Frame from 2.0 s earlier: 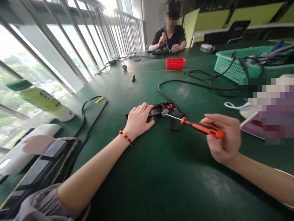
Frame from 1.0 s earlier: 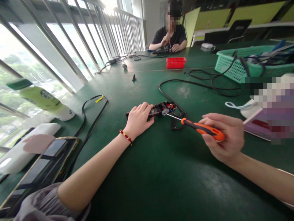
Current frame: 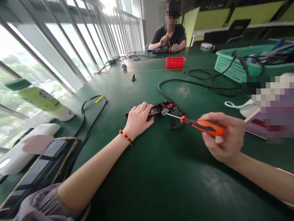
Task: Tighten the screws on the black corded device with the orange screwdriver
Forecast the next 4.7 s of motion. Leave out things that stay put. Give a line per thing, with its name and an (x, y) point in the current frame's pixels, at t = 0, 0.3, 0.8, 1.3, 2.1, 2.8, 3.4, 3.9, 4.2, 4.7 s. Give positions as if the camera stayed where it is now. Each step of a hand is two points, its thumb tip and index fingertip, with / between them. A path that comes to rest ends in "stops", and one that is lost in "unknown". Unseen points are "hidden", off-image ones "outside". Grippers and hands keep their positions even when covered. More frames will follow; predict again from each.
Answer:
right hand: (200, 134)/(203, 120) (200, 133)/(203, 120) (198, 135)/(202, 121) (195, 137)/(199, 125) (197, 135)/(200, 124) (197, 132)/(205, 121) (194, 135)/(201, 124) (197, 133)/(204, 121) (197, 133)/(205, 121) (195, 133)/(202, 122)

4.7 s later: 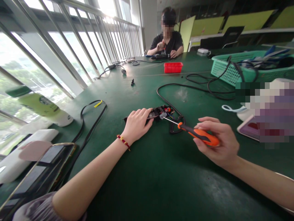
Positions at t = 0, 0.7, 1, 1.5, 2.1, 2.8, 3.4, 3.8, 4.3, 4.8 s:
orange and black screwdriver: (192, 131) (193, 126) (192, 131) (192, 129) (191, 133) (188, 138) (181, 143) (181, 147) (191, 138) (189, 137)
right hand: (193, 138)/(199, 127) (195, 137)/(200, 124) (194, 139)/(199, 126) (194, 139)/(199, 126) (192, 140)/(195, 130) (187, 148)/(185, 137) (181, 157)/(176, 151) (182, 159)/(180, 157) (189, 145)/(187, 145) (187, 145)/(184, 144)

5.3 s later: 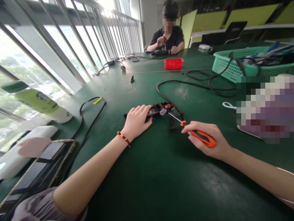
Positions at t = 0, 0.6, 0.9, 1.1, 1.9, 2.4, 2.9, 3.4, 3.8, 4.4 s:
orange and black screwdriver: (192, 130) (195, 118) (195, 114) (195, 113) (193, 113) stops
right hand: (188, 137)/(184, 135) (215, 112)/(191, 118) (210, 108)/(200, 110) (208, 112)/(207, 110) (211, 105)/(201, 112) (205, 108)/(203, 110) (211, 105)/(204, 110) (206, 112)/(207, 108) (204, 112)/(205, 107) (209, 106)/(204, 111)

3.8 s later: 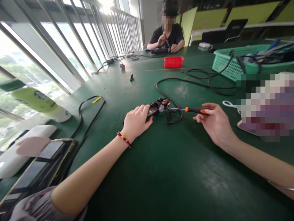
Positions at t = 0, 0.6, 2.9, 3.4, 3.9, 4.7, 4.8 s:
black corded device: (149, 112) (149, 113) (146, 113) (146, 113) (146, 113) (152, 102) (152, 102)
right hand: (204, 110)/(206, 106) (209, 105)/(204, 109) (208, 106)/(199, 107) (208, 105)/(199, 107) (207, 105)/(201, 106) (202, 108)/(201, 106) (203, 106)/(199, 108)

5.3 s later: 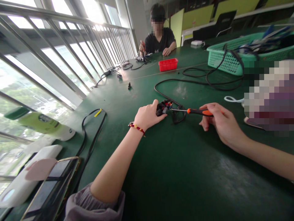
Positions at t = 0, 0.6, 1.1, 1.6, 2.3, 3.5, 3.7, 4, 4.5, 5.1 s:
left hand: (166, 115)/(157, 108) (165, 114)/(158, 108) (165, 115)/(157, 108) (165, 114)/(157, 108) (163, 113)/(156, 108) (164, 113)/(156, 109) (164, 113)/(156, 109) (164, 113)/(156, 109) (165, 113)/(156, 109) (158, 117)/(156, 108)
right hand: (206, 106)/(202, 108) (211, 106)/(205, 106) (207, 110)/(207, 105) (205, 110)/(208, 104) (205, 109)/(206, 105) (210, 109)/(206, 106) (210, 107)/(205, 108) stops

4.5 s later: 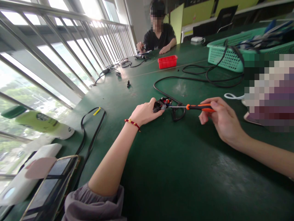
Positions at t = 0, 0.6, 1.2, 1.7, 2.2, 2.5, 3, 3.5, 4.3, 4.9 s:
orange and black screwdriver: (194, 107) (195, 108) (193, 113) (191, 115) (191, 117) (190, 116) (201, 102) (197, 105) (196, 105) (198, 104)
black corded device: (153, 109) (153, 109) (144, 109) (98, 118) (94, 119) (89, 116) (164, 113) (158, 106) stops
small black screw: hidden hidden hidden hidden hidden hidden (115, 115) hidden hidden (162, 121)
left hand: (164, 111)/(155, 107) (158, 115)/(155, 106) (146, 115)/(145, 111) (110, 119)/(107, 116) (102, 121)/(98, 116) (103, 113)/(97, 108) (162, 116)/(168, 104) (133, 107)/(133, 104) (138, 120)/(141, 121) (164, 120)/(166, 120)
right hand: (210, 102)/(204, 106) (205, 108)/(203, 105) (205, 108)/(201, 109) (203, 109)/(198, 111) (201, 110)/(197, 112) (201, 109)/(198, 111) (208, 102)/(205, 97) (203, 104)/(200, 104) (203, 105)/(200, 104) (205, 103)/(199, 103)

